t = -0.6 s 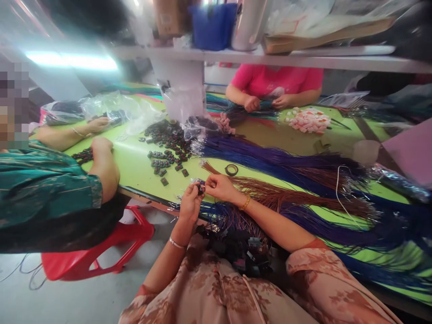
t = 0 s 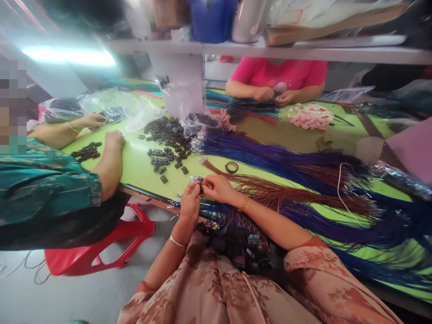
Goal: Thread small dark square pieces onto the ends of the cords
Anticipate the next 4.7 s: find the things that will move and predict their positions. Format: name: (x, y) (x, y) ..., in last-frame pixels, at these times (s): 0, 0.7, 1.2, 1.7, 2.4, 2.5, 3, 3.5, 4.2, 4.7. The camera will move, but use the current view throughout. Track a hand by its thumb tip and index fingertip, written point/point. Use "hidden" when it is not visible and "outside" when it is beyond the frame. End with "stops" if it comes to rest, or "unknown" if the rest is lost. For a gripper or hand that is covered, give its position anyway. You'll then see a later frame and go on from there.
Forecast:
small black square connector: (164, 178) (164, 178) (164, 178) (161, 180) (190, 187) (190, 187) (191, 189) stops
left hand: (200, 185)/(199, 184) (266, 243)/(264, 231) (199, 193)/(200, 187) (167, 182)/(167, 176) (189, 189)/(189, 179) (189, 189)/(189, 180) (190, 190)/(190, 182) (192, 190)/(191, 184) (192, 192)/(191, 184) (191, 187)/(194, 182)
right hand: (205, 187)/(205, 190) (201, 189)/(203, 192) (197, 196)/(198, 197) (196, 187)/(196, 187) (198, 187)/(198, 190) (198, 188)/(199, 190) (197, 191)/(197, 193) (197, 193)/(196, 193) (209, 180)/(210, 181) (205, 177)/(204, 179)

